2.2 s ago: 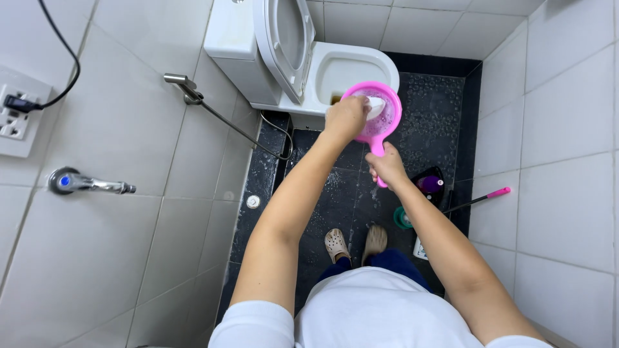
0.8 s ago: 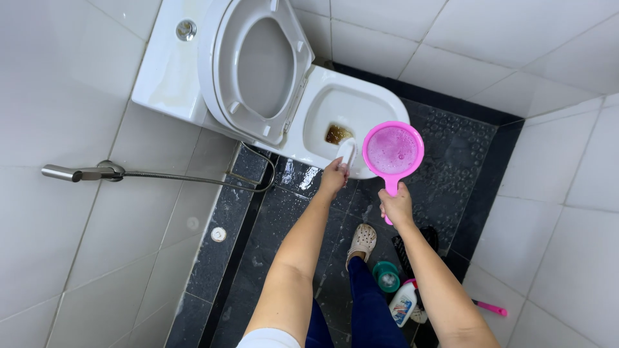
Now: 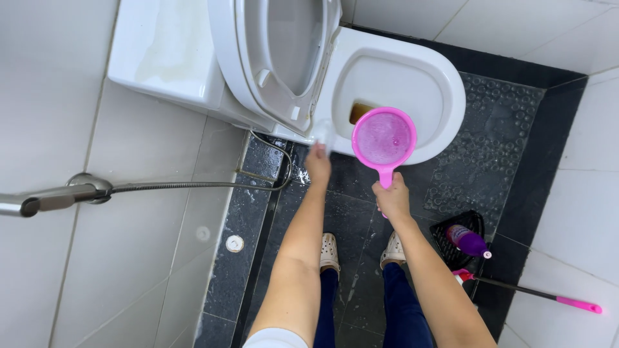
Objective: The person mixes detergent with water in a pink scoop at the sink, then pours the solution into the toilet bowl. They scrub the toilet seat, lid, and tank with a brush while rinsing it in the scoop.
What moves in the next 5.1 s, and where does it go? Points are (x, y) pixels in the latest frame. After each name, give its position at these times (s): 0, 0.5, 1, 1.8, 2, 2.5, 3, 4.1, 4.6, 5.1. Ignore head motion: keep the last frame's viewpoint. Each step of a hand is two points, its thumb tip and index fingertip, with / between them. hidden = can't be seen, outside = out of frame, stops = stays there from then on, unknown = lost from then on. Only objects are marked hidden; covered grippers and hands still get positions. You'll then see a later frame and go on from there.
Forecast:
pink plastic scoop: (384, 144) (365, 137) (432, 150) (493, 143) (501, 133) (501, 110) (489, 97) (386, 40) (371, 59) (367, 80)
white scrub brush: (323, 136) (313, 127) (381, 149) (434, 130) (440, 125) (438, 105) (407, 73) (343, 53) (328, 57) (313, 70)
left hand: (329, 146)/(328, 141) (321, 134)/(318, 132) (369, 150)/(364, 144) (430, 138)/(429, 131) (435, 131)/(433, 126) (436, 110)/(435, 106) (417, 81)/(415, 76) (344, 55)/(339, 52) (328, 60)/(324, 57) (314, 77)/(310, 75)
right hand: (376, 182)/(382, 181) (360, 178)/(365, 174) (414, 184)/(420, 184) (477, 179)/(484, 179) (486, 169)/(492, 169) (488, 148)/(493, 147) (483, 130)/(487, 131) (390, 76)/(399, 74) (379, 96)/(382, 92) (376, 118)/(381, 116)

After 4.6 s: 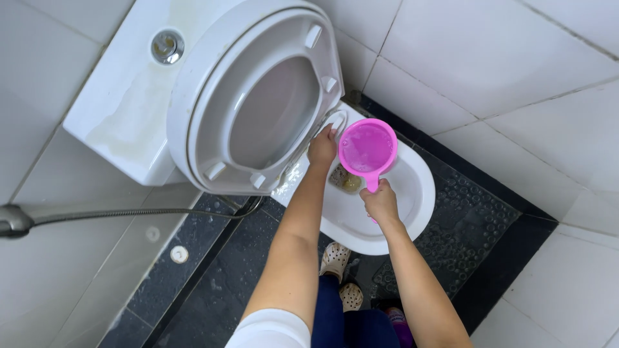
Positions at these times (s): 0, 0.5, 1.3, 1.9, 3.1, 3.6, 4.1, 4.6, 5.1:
pink plastic scoop: (368, 153) (357, 172) (377, 233) (406, 282) (466, 263) (464, 247) (466, 217) (405, 178) (364, 143)
white scrub brush: (332, 127) (312, 138) (311, 191) (355, 231) (426, 222) (434, 205) (413, 170) (342, 140) (328, 126)
left hand: (331, 130)/(329, 125) (311, 146)/(309, 141) (309, 199)/(307, 195) (354, 240)/(353, 231) (426, 231)/(425, 225) (430, 210)/(427, 205) (413, 177)/(409, 172) (343, 146)/(340, 142) (328, 139)/(326, 138)
right hand: (364, 191)/(369, 186) (355, 212)/(361, 210) (365, 272)/(371, 266) (386, 315)/(392, 314) (446, 291)/(451, 292) (442, 277)/(446, 279) (444, 251)/(451, 252) (395, 213)/(408, 211) (357, 181)/(373, 176)

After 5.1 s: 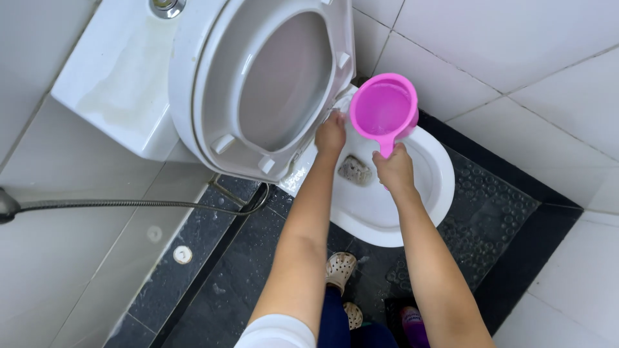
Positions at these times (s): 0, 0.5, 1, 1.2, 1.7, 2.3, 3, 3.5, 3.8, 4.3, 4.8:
pink plastic scoop: (384, 113) (365, 178) (335, 173) (335, 164) (319, 166) (333, 175) (341, 143) (410, 13) outside outside outside
white scrub brush: (341, 102) (305, 170) (234, 172) (237, 160) (214, 102) (204, 180) (198, 146) outside (224, 54) (195, 65) (189, 61)
left hand: (342, 116)/(340, 116) (315, 181)/(312, 172) (250, 193)/(246, 176) (256, 176)/(251, 163) (239, 126)/(234, 109) (224, 190)/(218, 175) (223, 160)/(220, 140) outside (259, 69)/(249, 51) (239, 71)/(220, 58) (211, 84)/(199, 73)
right hand: (375, 155)/(393, 150) (359, 217)/(365, 217) (331, 228)/(342, 223) (332, 223)/(345, 218) (332, 234)/(348, 227) (348, 252)/(364, 248) (357, 230)/(372, 225) (423, 108)/(442, 110) (463, 44)/(477, 59) (485, 20)/(492, 24) outside

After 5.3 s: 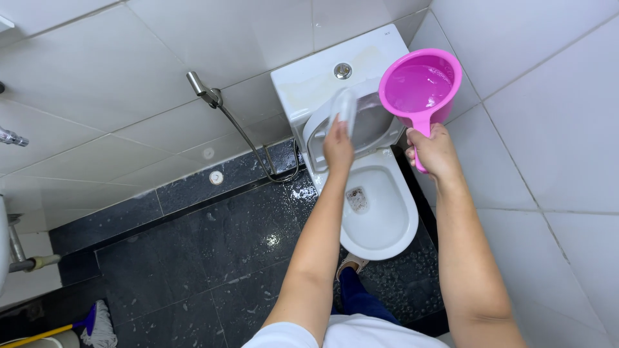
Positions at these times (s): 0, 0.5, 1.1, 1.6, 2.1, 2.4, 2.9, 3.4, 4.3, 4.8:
pink plastic scoop: (420, 94) (410, 89) (448, 121) (457, 128) (470, 154) (470, 157) (462, 160) (448, 170) (427, 179) (407, 189)
white scrub brush: (342, 112) (347, 110) (333, 122) (386, 94) (422, 99) (430, 106) (413, 118) (406, 140) (397, 152) (370, 167)
left hand: (343, 123)/(338, 113) (342, 116)/(340, 106) (325, 123)/(325, 113) (400, 104)/(395, 88) (432, 119)/(437, 105) (435, 123)/(442, 110) (420, 133)/(425, 120) (416, 148)/(417, 139) (400, 165)/(404, 157) (373, 178)/(380, 171)
right hand: (408, 131)/(414, 133) (396, 124)/(399, 131) (432, 156)/(438, 156) (443, 161)/(448, 159) (455, 184)/(459, 183) (456, 187)/(459, 186) (449, 191)/(451, 190) (436, 196)/(439, 196) (413, 204)/(417, 204) (394, 214)/(397, 213)

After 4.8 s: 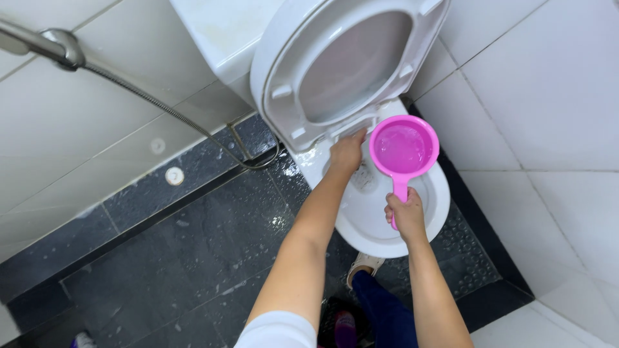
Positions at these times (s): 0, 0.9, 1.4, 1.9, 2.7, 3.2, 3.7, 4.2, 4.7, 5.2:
pink plastic scoop: (403, 154) (353, 173) (357, 165) (367, 143) (397, 89) (447, 112) (456, 42) outside outside outside
white scrub brush: (350, 129) (289, 148) (267, 128) (288, 120) (321, 106) (291, 92) outside outside outside outside
left hand: (356, 143)/(364, 131) (299, 162)/(299, 153) (278, 147)/(278, 135) (309, 132)/(309, 123) (332, 116)/(339, 113) (307, 117)/(312, 111) outside outside outside outside
right hand: (388, 194)/(393, 190) (335, 215)/(342, 211) (336, 214)/(344, 209) (361, 186)/(366, 192) (401, 140)/(405, 146) (447, 150)/(444, 161) (458, 102)/(457, 116) (365, 32)/(370, 47) outside outside

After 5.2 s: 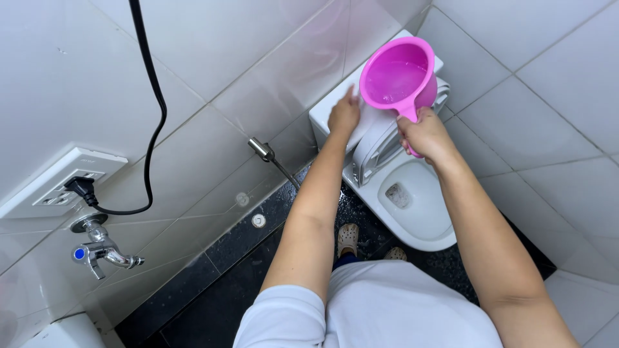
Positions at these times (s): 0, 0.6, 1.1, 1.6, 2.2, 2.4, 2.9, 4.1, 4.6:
pink plastic scoop: (399, 81) (409, 76) (400, 77) (453, 73) (488, 71) (483, 66) (465, 51) (432, 174) (413, 246)
white scrub brush: (355, 98) (365, 97) (355, 94) (365, 99) (397, 85) (393, 64) (411, 59) (339, 128) (375, 209)
left hand: (356, 97)/(353, 85) (365, 99)/(363, 84) (353, 95)/(353, 82) (356, 100)/(357, 88) (389, 80)/(391, 74) (395, 67)/(395, 62) (414, 63)/(414, 60) (335, 129)/(337, 119) (366, 217)/(367, 212)
right hand: (398, 117)/(402, 125) (404, 117)/(412, 118) (396, 118)/(406, 116) (447, 108)/(449, 113) (479, 105)/(481, 109) (478, 99)/(480, 105) (460, 86)/(466, 91) (411, 198)/(416, 201) (396, 266)/(400, 271)

